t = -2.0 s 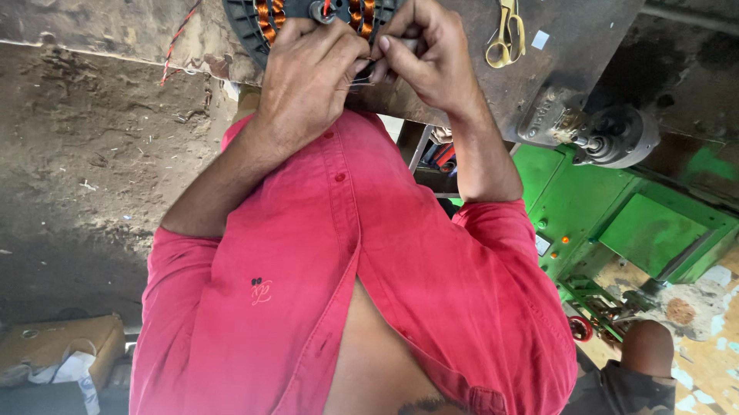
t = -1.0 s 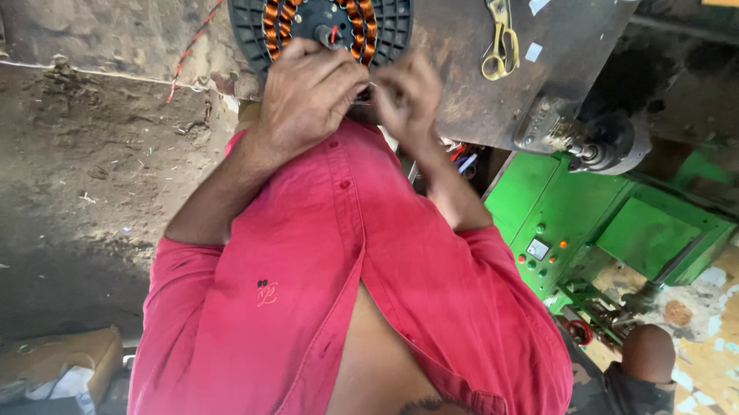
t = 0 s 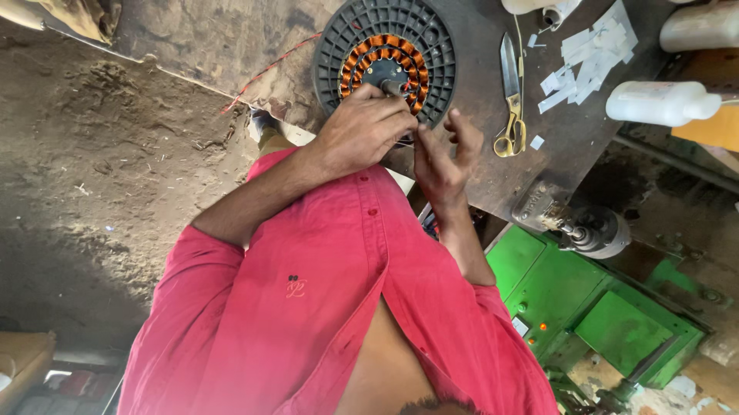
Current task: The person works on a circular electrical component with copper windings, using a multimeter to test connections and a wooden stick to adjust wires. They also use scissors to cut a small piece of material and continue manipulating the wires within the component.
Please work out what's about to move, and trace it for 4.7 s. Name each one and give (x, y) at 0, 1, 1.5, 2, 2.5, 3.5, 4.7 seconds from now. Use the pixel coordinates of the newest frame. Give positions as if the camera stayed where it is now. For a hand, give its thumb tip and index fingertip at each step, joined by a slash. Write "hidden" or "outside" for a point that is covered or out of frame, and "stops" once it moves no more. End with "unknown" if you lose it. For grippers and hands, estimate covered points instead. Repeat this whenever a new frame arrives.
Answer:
right hand: (419, 132)/(425, 128) (421, 133)/(423, 131) (424, 139)/(428, 134) (409, 144)/(414, 139) (411, 142)/(413, 141) (426, 135)/(426, 129) (425, 141)/(417, 140)

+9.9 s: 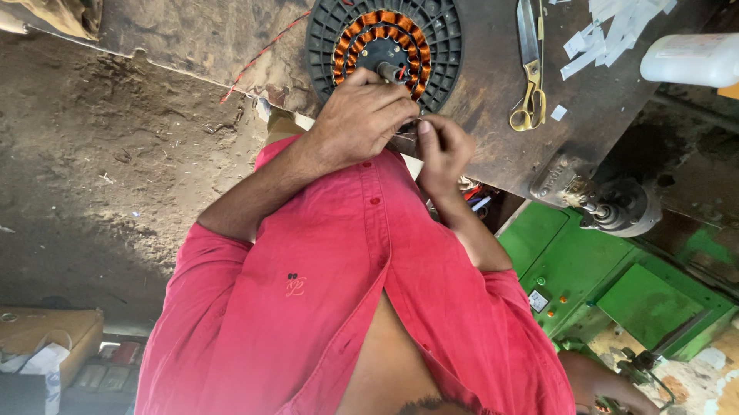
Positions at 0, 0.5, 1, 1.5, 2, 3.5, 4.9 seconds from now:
thin copper lead wires: (409, 129) (407, 129) (408, 130) (405, 134) (413, 141) (375, 109) (360, 120)
left hand: (410, 121)/(413, 112) (409, 119)/(413, 108) (410, 122)/(414, 112) (410, 122)/(416, 109) (413, 122)/(416, 112) (367, 133)/(361, 115) (365, 114)/(357, 91)
right hand: (420, 122)/(423, 116) (426, 120)/(426, 119) (422, 119)/(430, 116) (423, 126)/(421, 126) (427, 126)/(416, 132) (403, 123)/(410, 105) (389, 118)/(388, 106)

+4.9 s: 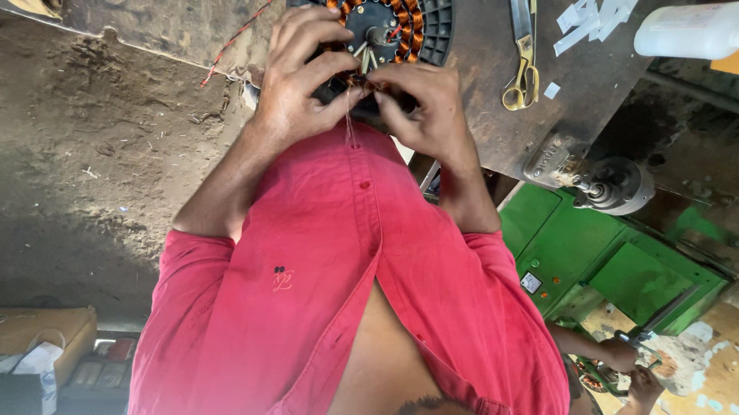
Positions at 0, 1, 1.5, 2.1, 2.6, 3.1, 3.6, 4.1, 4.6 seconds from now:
thin copper lead wires: (352, 98) (366, 81) (366, 80) (375, 88) (379, 89) (387, 94) (383, 106) (384, 110) (391, 108)
left hand: (358, 91)/(349, 67) (356, 81)/(356, 76) (342, 67)/(342, 64) (380, 80)/(379, 68) (377, 76)/(379, 65) (369, 83)/(376, 70) (370, 85)/(375, 77) (376, 92)/(374, 83) (377, 91)/(380, 83)
right hand: (383, 96)/(382, 81) (370, 86)/(372, 78) (392, 82)/(395, 82) (389, 76)/(394, 73) (403, 80)/(413, 70) (396, 93)/(399, 82) (400, 82)/(404, 84) (401, 80)/(405, 82) (399, 76)/(405, 76)

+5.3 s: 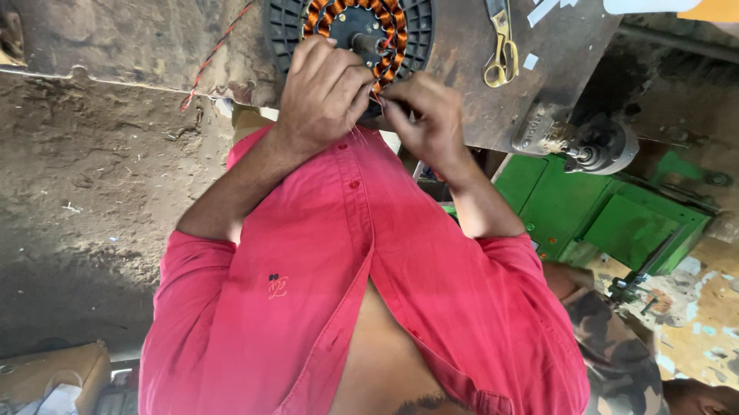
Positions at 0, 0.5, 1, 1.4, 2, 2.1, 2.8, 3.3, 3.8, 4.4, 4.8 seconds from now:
thin copper lead wires: (379, 101) (380, 96) (376, 85) (386, 95) (384, 92) (383, 91) (383, 94) (383, 95) (381, 97) (380, 90) (377, 89)
right hand: (386, 98)/(386, 90) (388, 60)/(393, 55) (390, 69)/(383, 65) (385, 76)/(380, 67) (388, 69)/(390, 79) (394, 68)/(394, 84) (401, 66)/(397, 65) (399, 71)/(391, 72) (406, 90)/(412, 109) (383, 83)/(385, 72) (385, 77)/(387, 67)

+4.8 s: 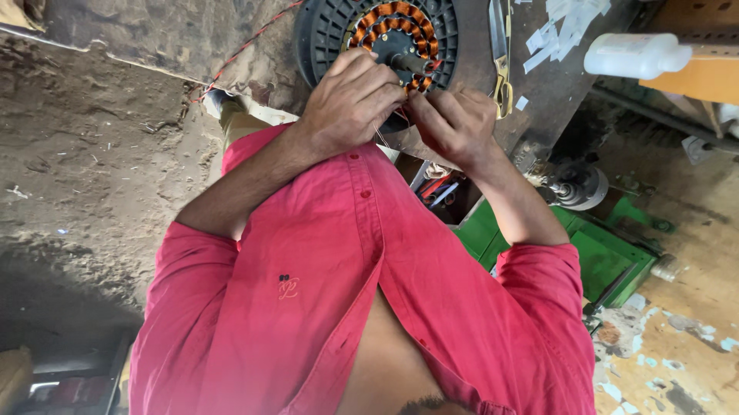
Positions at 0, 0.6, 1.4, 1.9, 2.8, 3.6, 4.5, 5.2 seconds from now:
thin copper lead wires: (402, 113) (405, 116) (404, 117) (403, 118) (402, 117) (404, 124) stops
left hand: (399, 104)/(399, 93) (399, 107)/(398, 96) (398, 108)/(398, 96) (397, 109)/(397, 98) (399, 109)/(396, 98) (400, 111)/(397, 101) (395, 113)/(394, 108) (394, 112)/(395, 107)
right hand: (411, 103)/(415, 94) (424, 104)/(426, 97) (418, 102)/(420, 96) (418, 111)/(423, 97) (418, 105)/(417, 99) (433, 101)/(444, 87) (423, 110)/(426, 105) (440, 105)/(438, 90)

